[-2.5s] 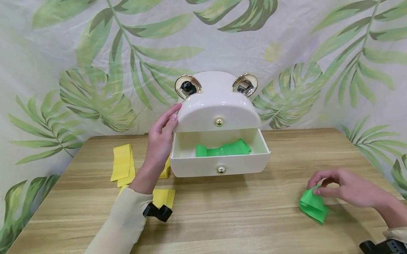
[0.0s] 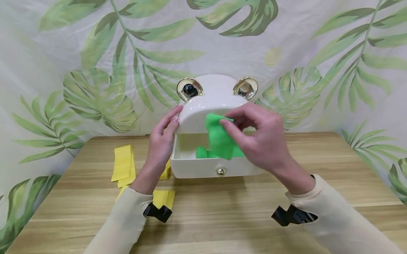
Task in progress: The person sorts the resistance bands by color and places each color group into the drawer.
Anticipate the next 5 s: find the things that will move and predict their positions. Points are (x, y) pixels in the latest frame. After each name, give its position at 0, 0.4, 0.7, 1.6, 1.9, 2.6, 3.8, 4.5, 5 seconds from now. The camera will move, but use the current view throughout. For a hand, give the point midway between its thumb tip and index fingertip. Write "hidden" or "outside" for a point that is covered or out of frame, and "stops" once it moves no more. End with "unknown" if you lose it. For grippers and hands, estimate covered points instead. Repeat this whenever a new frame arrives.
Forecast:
green resistance band: (220, 135) (197, 138) (197, 143) (228, 150) (228, 150) (228, 150) hidden hidden hidden
white middle drawer with gold knob: (219, 162) (219, 162) (219, 162) (219, 162) (219, 162) (220, 162) (219, 146) stops
right hand: (217, 122) (191, 124) (192, 134) (231, 143) (234, 142) (217, 175) (211, 153) (218, 141) (243, 109)

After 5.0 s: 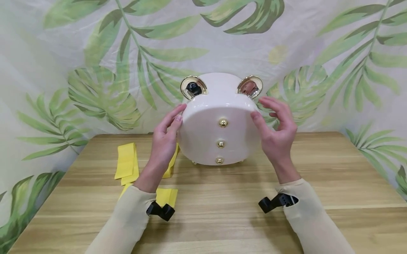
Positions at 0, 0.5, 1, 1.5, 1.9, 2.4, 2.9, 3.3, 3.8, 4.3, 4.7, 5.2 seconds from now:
white bottom drawer with gold knob: (219, 159) (219, 159) (219, 159) (219, 159) (219, 159) (220, 159) (220, 159) (220, 159) (220, 160) (220, 163) (221, 168) (222, 173)
left hand: (175, 110) (176, 110) (171, 112) (208, 155) (213, 164) (213, 160) (214, 159) (214, 159) (214, 159) (215, 167) (216, 177) (217, 184)

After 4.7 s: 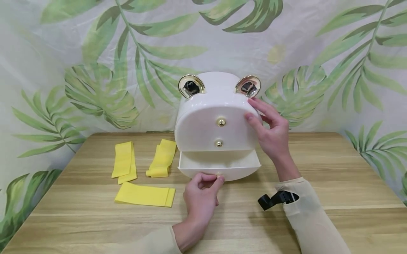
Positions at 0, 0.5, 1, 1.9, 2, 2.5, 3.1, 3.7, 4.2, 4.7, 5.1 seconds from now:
yellow resistance band: (145, 195) (145, 195) (145, 195) (145, 195) (145, 195) (145, 192) (147, 194) (151, 192) (145, 169) (174, 149) (183, 136)
left hand: (214, 176) (215, 184) (197, 181) (108, 180) (107, 182) (112, 186) (118, 190) (124, 184) (128, 159) (150, 137) (166, 124)

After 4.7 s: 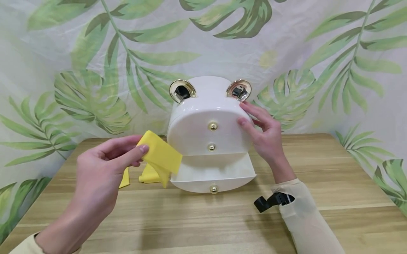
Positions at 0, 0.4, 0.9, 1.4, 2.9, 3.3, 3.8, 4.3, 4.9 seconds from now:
yellow resistance band: (160, 155) (169, 142) (182, 155) (189, 166) (212, 175) stops
yellow resistance band: (149, 174) (149, 174) (149, 174) (149, 174) (149, 174) (149, 174) (149, 174) (157, 162) (157, 159)
left hand: (141, 142) (157, 130) (168, 141) (183, 157) (195, 158) (153, 158) (149, 179) (150, 177) (146, 159)

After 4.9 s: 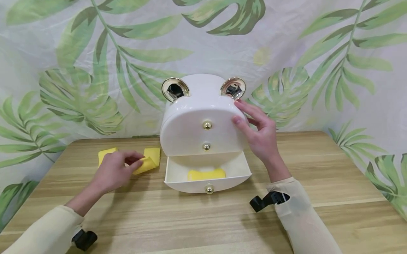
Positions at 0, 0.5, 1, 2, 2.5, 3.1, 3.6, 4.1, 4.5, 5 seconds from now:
yellow resistance band: (147, 160) (147, 158) (149, 147) (188, 152) (222, 157) (223, 165) (213, 167) (204, 168) stops
left hand: (139, 160) (132, 141) (132, 130) (174, 135) (213, 141) (207, 153) (196, 159) (183, 160) (167, 160) (128, 159)

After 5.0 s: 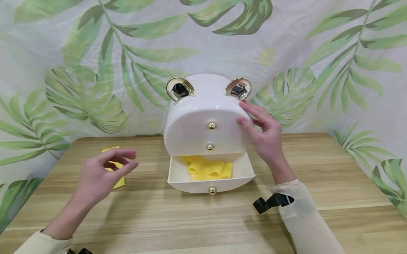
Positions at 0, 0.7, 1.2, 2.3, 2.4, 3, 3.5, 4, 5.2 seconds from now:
yellow resistance band: (115, 169) (115, 169) (112, 167) (117, 164) (118, 163) (130, 157) (142, 149) (172, 150) (231, 164)
left hand: (132, 158) (107, 173) (108, 179) (111, 169) (111, 165) (111, 145) (122, 134) (156, 134) (215, 154)

